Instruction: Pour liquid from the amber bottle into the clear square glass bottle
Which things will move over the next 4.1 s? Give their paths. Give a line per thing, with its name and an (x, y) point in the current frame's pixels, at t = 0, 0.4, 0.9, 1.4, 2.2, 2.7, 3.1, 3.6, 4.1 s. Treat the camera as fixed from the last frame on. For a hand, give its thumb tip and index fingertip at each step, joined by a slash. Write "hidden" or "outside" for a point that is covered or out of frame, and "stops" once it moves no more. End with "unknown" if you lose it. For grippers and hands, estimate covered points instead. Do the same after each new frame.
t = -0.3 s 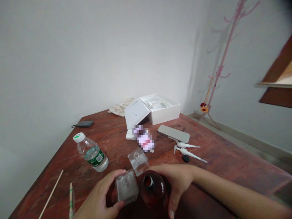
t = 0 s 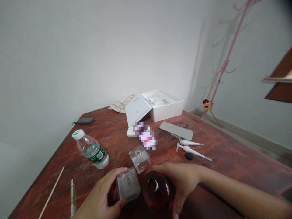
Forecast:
right hand: outside/(144, 187) outside/(144, 187) outside/(145, 192) outside/(145, 193) outside/(148, 195) stops

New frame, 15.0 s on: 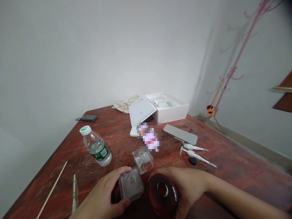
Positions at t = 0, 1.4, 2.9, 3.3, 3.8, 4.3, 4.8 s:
amber bottle: (163, 195) (163, 195) (164, 195) (164, 195) (163, 194) (166, 158) (165, 148)
clear square glass bottle: (131, 184) (132, 184) (132, 185) (132, 185) (131, 185) (119, 171) (116, 166)
left hand: (124, 202)/(129, 169) (125, 203)/(129, 169) (123, 204)/(130, 170) (124, 203)/(130, 169) (127, 196)/(128, 167) (110, 167)/(111, 155) (105, 164)/(107, 153)
right hand: outside/(150, 193) outside/(150, 197) outside/(151, 196) outside/(150, 195) outside/(150, 193) (166, 187)/(153, 158) (159, 161)/(158, 143)

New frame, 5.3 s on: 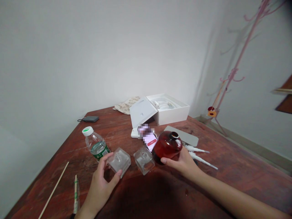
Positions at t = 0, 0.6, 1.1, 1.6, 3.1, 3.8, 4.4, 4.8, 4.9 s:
amber bottle: (167, 148) (167, 146) (167, 149) (164, 154) (163, 165) (162, 172) (162, 175) stops
clear square glass bottle: (144, 161) (144, 161) (144, 161) (144, 161) (143, 163) (141, 175) (141, 177) stops
left hand: (119, 168)/(113, 156) (120, 168)/(115, 156) (122, 168)/(116, 155) (120, 166)/(115, 153) (135, 215)/(134, 169) (127, 189)/(136, 177) (128, 189)/(137, 180) stops
right hand: (159, 159)/(162, 143) (159, 158)/(162, 139) (162, 159)/(159, 144) (164, 169)/(155, 150) (171, 178)/(150, 158) (173, 191)/(147, 163) (174, 197)/(148, 166) (174, 201)/(148, 168) (175, 202)/(148, 169)

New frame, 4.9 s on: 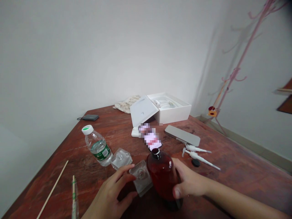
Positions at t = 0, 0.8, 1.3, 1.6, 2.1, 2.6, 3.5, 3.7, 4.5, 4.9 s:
left hand: (127, 191)/(135, 180) (128, 192)/(137, 177) (129, 193)/(137, 174) (129, 194)/(137, 173) (129, 194)/(137, 174) (129, 196)/(137, 173) (129, 208)/(139, 180) outside/(145, 192) (133, 189)/(141, 169) (133, 198)/(142, 187)
right hand: (178, 205)/(149, 169) (180, 203)/(149, 170) (179, 202)/(149, 169) (181, 209)/(149, 170) (180, 208)/(150, 170) (181, 211)/(149, 172) (184, 216)/(148, 174) (184, 216)/(150, 174) (183, 215)/(149, 174) (185, 218)/(150, 176)

